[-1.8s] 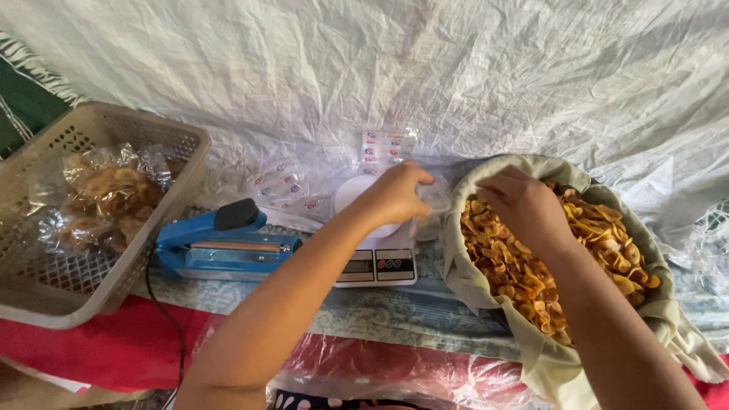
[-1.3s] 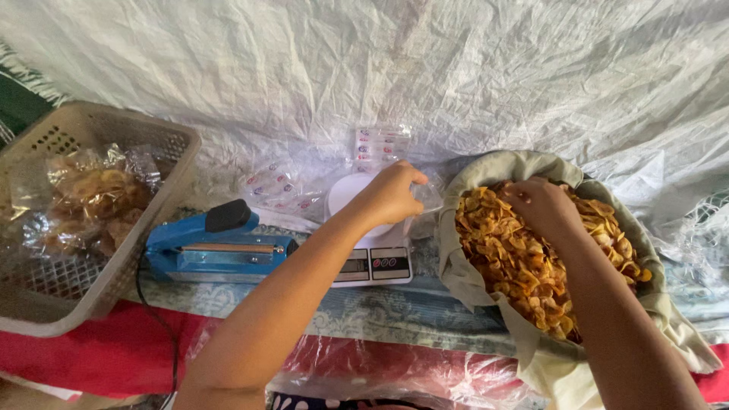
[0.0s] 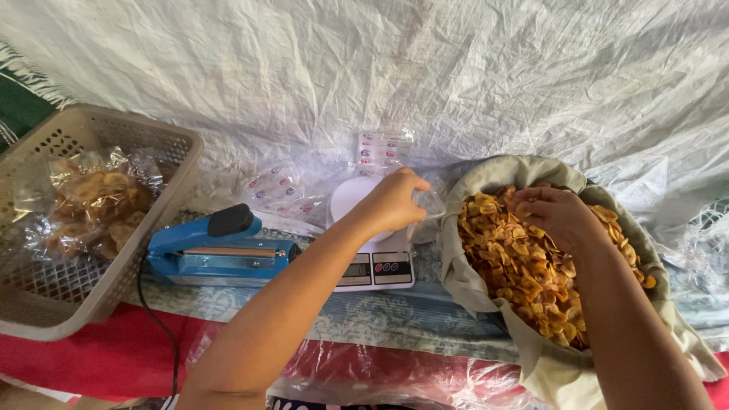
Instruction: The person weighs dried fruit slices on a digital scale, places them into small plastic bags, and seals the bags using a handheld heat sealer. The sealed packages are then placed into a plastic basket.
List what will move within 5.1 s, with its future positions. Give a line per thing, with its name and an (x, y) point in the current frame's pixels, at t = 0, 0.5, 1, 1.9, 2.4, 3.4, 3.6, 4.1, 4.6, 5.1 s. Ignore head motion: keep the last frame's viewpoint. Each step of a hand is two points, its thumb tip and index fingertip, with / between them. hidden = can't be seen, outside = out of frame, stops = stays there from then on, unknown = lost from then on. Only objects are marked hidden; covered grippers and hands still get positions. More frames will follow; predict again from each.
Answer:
right hand: (524, 201)/(518, 198) (550, 206)/(549, 198) (568, 225)/(560, 215) (493, 186)/(482, 178) (541, 220)/(552, 213) (555, 181)/(554, 176) (553, 233)/(579, 221) (567, 199)/(567, 195) (551, 204)/(549, 201) (541, 186)/(538, 181)

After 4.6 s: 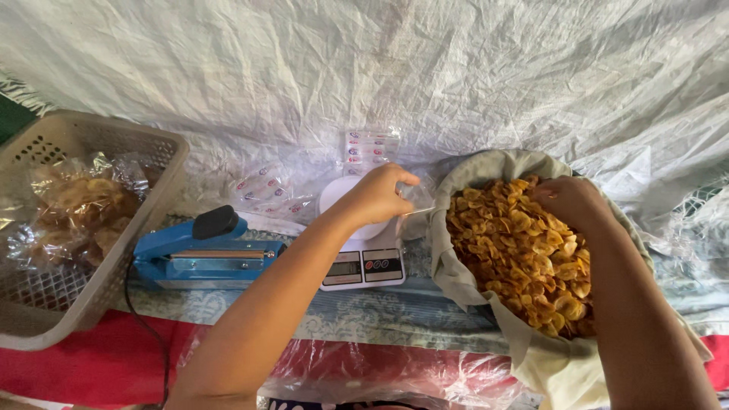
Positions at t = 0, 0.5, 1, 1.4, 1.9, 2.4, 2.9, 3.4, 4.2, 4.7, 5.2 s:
small clear plastic bag: (416, 207) (418, 209) (421, 208) (421, 209) (422, 213) (426, 212) (417, 206) (425, 211) (424, 214) (430, 220) (425, 211)
dried fruit slice: hidden (517, 180) (416, 215) hidden hidden hidden hidden hidden hidden hidden hidden
dried fruit slice: hidden hidden hidden hidden hidden hidden hidden hidden hidden (481, 188) (429, 201)
left hand: (406, 208)/(416, 182) (413, 210)/(422, 185) (415, 210)/(423, 183) (418, 212)/(426, 186) (418, 215)/(430, 188) (423, 216)/(435, 191) (418, 211)/(425, 185) (423, 216)/(435, 190) (425, 219)/(433, 188) (429, 223)/(440, 197) (419, 211)/(435, 184)
right hand: (539, 197)/(537, 194) (527, 180)/(524, 174) (485, 186)/(473, 177) (547, 229)/(545, 213) (523, 213)/(530, 205) (463, 202)/(459, 194) (560, 215)/(565, 207) (524, 188)/(517, 177) (552, 204)/(559, 201) (497, 185)/(487, 175) (560, 182)/(560, 178)

